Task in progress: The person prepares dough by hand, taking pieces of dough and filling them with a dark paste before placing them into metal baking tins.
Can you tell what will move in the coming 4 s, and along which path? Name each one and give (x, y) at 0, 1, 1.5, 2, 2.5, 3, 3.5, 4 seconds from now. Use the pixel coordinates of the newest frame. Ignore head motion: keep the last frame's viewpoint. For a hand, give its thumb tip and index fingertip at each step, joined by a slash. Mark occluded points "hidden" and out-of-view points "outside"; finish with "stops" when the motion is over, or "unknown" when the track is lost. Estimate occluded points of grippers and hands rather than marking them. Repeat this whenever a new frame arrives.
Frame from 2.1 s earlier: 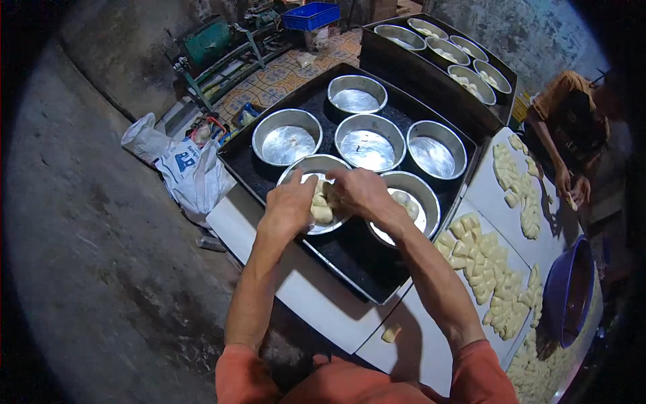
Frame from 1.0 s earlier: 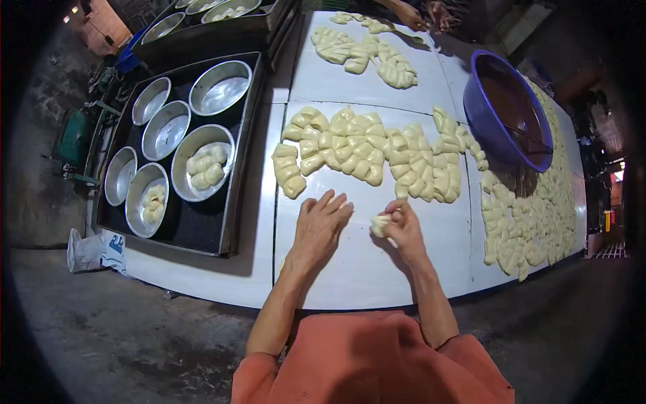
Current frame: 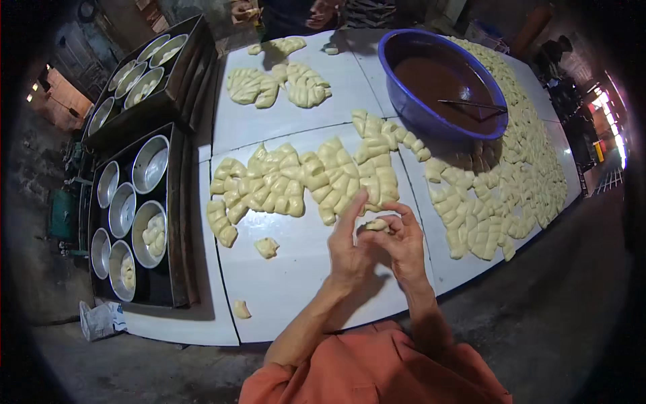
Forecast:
pale dough piece: (376, 225) (439, 118) (412, 179) (346, 209) (332, 229) (330, 244) (322, 275) (325, 272)
pale dough piece: (266, 247) (266, 247) (266, 247) (266, 247) (266, 247) (266, 247) (266, 247) (306, 245)
left hand: (377, 230)/(357, 193) (393, 218)/(389, 211) (397, 188)/(408, 182) (344, 216)/(343, 208) (332, 222)/(335, 217) (337, 247)/(338, 232) (296, 261)/(296, 259) (300, 251)/(298, 241)
right hand: (377, 228)/(380, 211) (438, 121)/(437, 123) (417, 162)/(415, 157) (355, 225)/(356, 210) (340, 241)/(334, 227) (335, 230)/(342, 228) (335, 272)/(336, 265) (310, 251)/(307, 234)

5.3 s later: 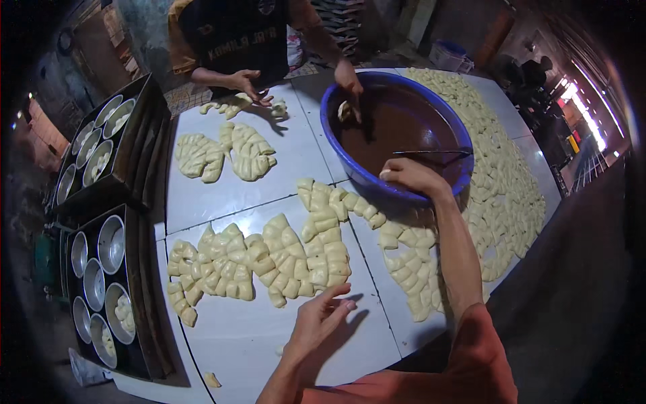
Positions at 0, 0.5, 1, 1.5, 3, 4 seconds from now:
pale dough piece: (386, 175) (371, 179) (278, 305) (263, 321) (279, 338) hidden
pale dough piece: (212, 380) (212, 380) (212, 380) (212, 380) (212, 380) (261, 356)
left hand: (351, 304)/(347, 288) (344, 293)/(346, 277) (263, 305)/(274, 302) (252, 311)/(256, 303) (271, 328)/(278, 323) (260, 361)/(241, 331)
right hand: (386, 175)/(389, 178) (373, 163)/(370, 163) (286, 317)/(282, 285) (264, 319)/(265, 316) (283, 336)/(283, 327) (270, 363)/(263, 346)

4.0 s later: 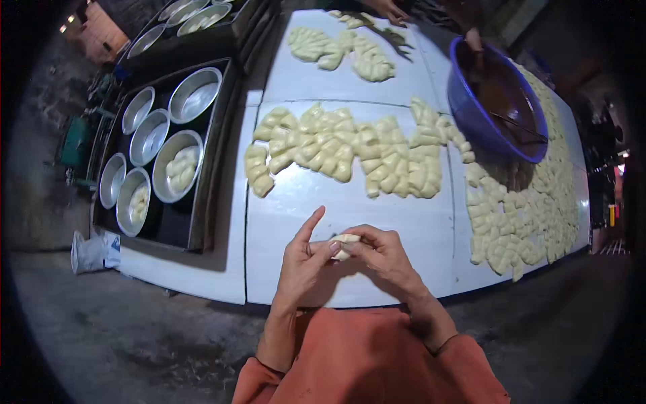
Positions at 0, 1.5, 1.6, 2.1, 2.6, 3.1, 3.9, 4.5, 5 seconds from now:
pale dough piece: (345, 239) (510, 126) (505, 138) (423, 186) (398, 202) (392, 202) (372, 249) stops
pale dough piece: hidden hidden hidden hidden hidden hidden (372, 190) (384, 196) (405, 197)
left hand: (337, 247)/(321, 212) (456, 203)/(453, 194) (465, 190)/(463, 185) (401, 184)/(405, 183) (391, 183)/(391, 183) (388, 201)/(392, 193) (354, 244)/(356, 235) (367, 191)/(371, 176) (399, 197)/(399, 194)
right hand: (348, 252)/(342, 234) (508, 118)/(503, 122) (507, 128)/(503, 130) (420, 199)/(431, 175) (395, 206)/(393, 196) (393, 200)/(401, 191) (371, 254)/(371, 237) (391, 199)/(393, 189) (408, 198)/(407, 186)

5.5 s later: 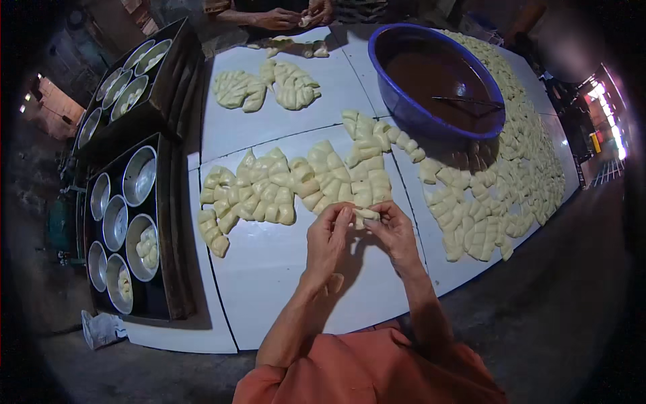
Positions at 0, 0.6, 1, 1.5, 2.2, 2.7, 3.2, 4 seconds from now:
pale dough piece: (363, 216) (424, 168) (431, 123) (425, 144) (337, 212) (321, 223) (321, 247) (304, 284)
left hand: (355, 213)/(355, 209) (432, 205)/(407, 169) (393, 209)/(390, 198) (402, 171)/(409, 169) (336, 214)/(335, 204) (322, 226)/(325, 217) (318, 243)/(324, 235) (303, 286)/(302, 276)
right hand: (366, 222)/(368, 209) (440, 157)/(437, 149) (432, 124)/(429, 123) (424, 127)/(421, 126) (344, 219)/(343, 209) (331, 237)/(327, 224) (318, 236)/(331, 236) (306, 249)/(305, 239)

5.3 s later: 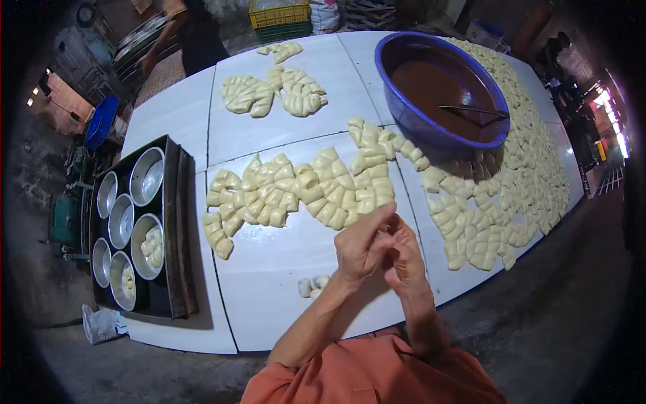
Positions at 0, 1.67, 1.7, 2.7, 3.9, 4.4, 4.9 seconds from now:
pale dough piece: (385, 234) (350, 215) (350, 219) (323, 249) (313, 273) stops
pale dough piece: hidden hidden hidden hidden (289, 205) (335, 229) (368, 226)
left hand: (391, 233)/(379, 201) (348, 220)/(349, 213) (347, 221)/(345, 212) (321, 246)/(325, 239) (285, 216)/(279, 195) (331, 242)/(325, 228) (369, 235)/(346, 203)
right hand: (378, 230)/(376, 217) (359, 230)/(361, 210) (358, 228)/(358, 213) (324, 245)/(329, 235) (297, 208)/(294, 196) (344, 223)/(332, 223) (369, 232)/(374, 214)

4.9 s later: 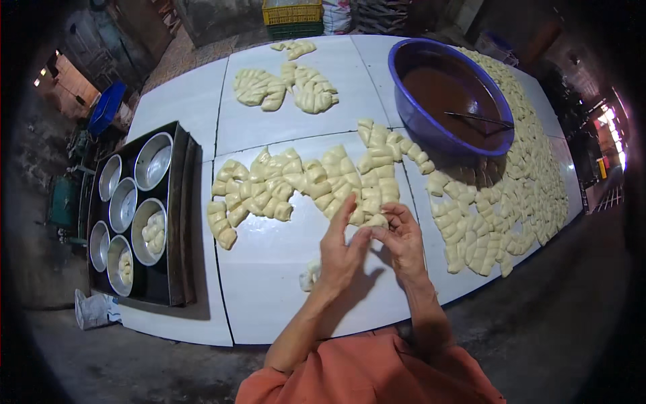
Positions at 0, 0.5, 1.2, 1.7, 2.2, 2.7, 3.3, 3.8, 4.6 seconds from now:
pale dough piece: (374, 222) (444, 150) (449, 137) (366, 213) (346, 232) (343, 229) (333, 248) (336, 262) (339, 265)
left hand: (375, 231)/(354, 198) (423, 220)/(411, 192) (407, 204)/(407, 197) (350, 216)/(351, 212) (337, 215)/(340, 213) (334, 233)/(337, 224) (327, 242)/(330, 243) (312, 259)/(312, 251) (322, 304)/(301, 264)
right hand: (375, 228)/(380, 212) (461, 141)/(459, 138) (451, 118)/(448, 123) (379, 221)/(379, 199) (345, 230)/(342, 222) (339, 233)/(345, 224) (335, 251)/(337, 238) (347, 269)/(351, 258) (349, 283)/(355, 264)

